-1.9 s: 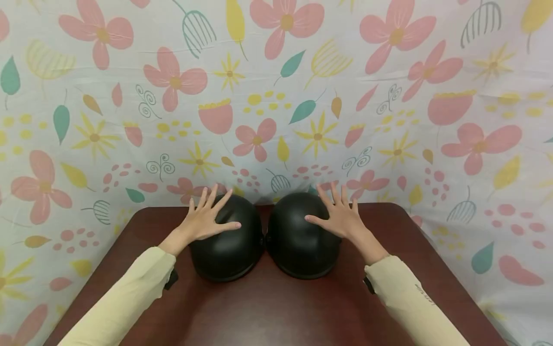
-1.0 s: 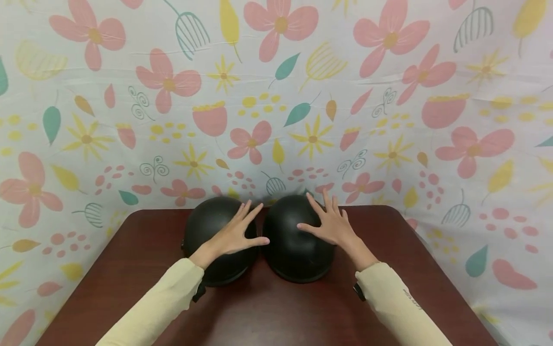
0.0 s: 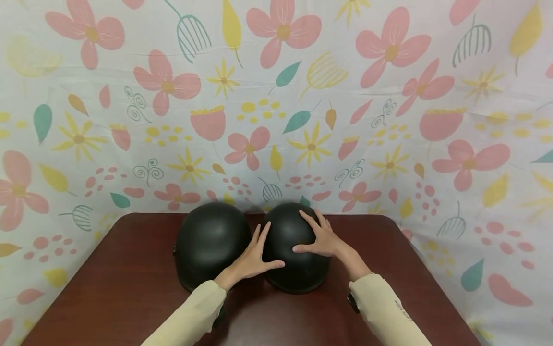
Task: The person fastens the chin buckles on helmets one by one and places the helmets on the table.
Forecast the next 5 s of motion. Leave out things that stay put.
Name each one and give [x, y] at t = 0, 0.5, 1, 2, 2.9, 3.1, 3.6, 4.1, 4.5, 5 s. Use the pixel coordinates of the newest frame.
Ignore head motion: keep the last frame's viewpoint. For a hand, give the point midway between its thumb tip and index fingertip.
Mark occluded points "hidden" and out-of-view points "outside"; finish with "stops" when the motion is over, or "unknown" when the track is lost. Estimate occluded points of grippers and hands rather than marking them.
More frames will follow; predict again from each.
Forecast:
right hand: [306, 230] [307, 229] [311, 227] [316, 226] [318, 229] stops

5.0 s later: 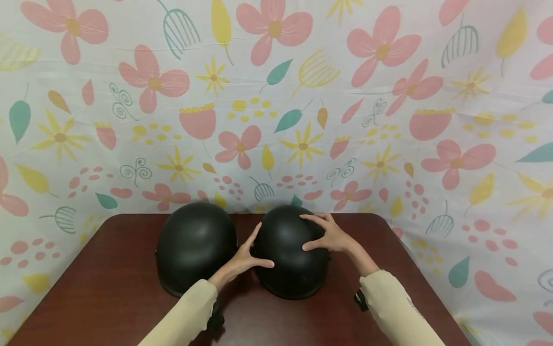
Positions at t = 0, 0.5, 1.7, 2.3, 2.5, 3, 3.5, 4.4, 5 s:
black helmet with chin strap: [291, 251] [287, 250] [281, 245] [285, 243] [286, 243] [289, 242] [279, 240] [273, 241] [269, 239]
left hand: [276, 241] [277, 233] [275, 220] [279, 218] [279, 217] [278, 218] [273, 209] [267, 208] [258, 207]
right hand: [312, 231] [316, 226] [318, 219] [304, 211] [306, 210] [311, 210] [310, 214] [279, 205] [276, 206]

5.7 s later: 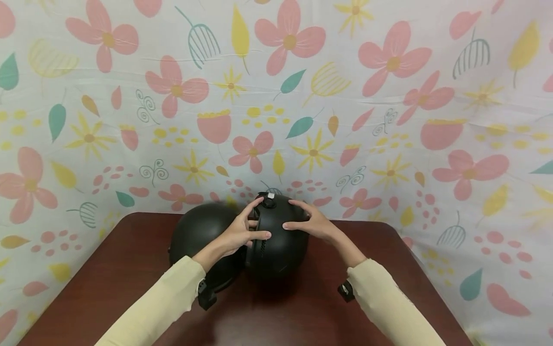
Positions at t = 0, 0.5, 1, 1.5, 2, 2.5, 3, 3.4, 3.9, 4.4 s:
left hand: [275, 215] [278, 215] [281, 217] [280, 242] [285, 251] [286, 250] [290, 254] [293, 257] [291, 262] [289, 268]
right hand: [296, 212] [291, 205] [279, 210] [289, 207] [301, 206] [307, 207] [316, 213] [320, 218] [321, 227] [321, 235]

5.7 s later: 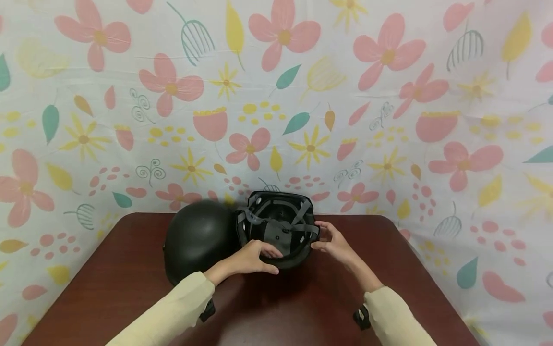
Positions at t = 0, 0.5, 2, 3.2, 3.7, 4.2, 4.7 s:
black helmet with chin strap: [276, 233] [277, 235] [281, 241] [281, 241] [281, 242] [285, 244] [291, 244]
left hand: [290, 265] [290, 271] [295, 281] [254, 209] [255, 211] [260, 216] [266, 218]
right hand: [322, 231] [301, 205] [257, 224] [279, 202] [287, 202] [288, 204] [286, 207]

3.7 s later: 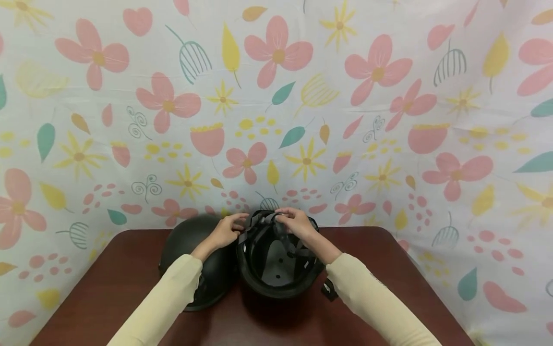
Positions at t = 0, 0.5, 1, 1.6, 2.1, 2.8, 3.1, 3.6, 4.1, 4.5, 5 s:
black helmet with chin strap: [279, 255] [283, 257] [289, 257] stops
left hand: [252, 224] [257, 228] [264, 230] [259, 223] [257, 227] [257, 219] [259, 218] [262, 223] [266, 228] [267, 230] [269, 233]
right hand: [284, 214] [285, 217] [283, 219] [283, 220] [282, 216] [278, 217] [280, 220] [279, 223] [280, 230] [279, 234] [278, 236]

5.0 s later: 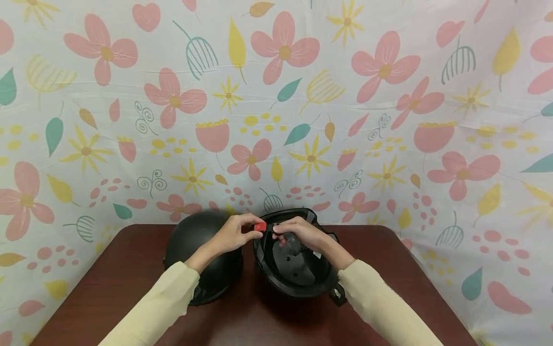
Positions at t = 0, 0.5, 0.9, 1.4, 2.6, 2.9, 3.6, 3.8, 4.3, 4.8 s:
left hand: [273, 230] [276, 228] [278, 229] [278, 229] [274, 230] [272, 237] [273, 253] stops
right hand: [282, 233] [277, 230] [279, 233] [280, 233] [287, 231] [294, 234] [300, 239] [301, 237] [312, 229] [327, 231]

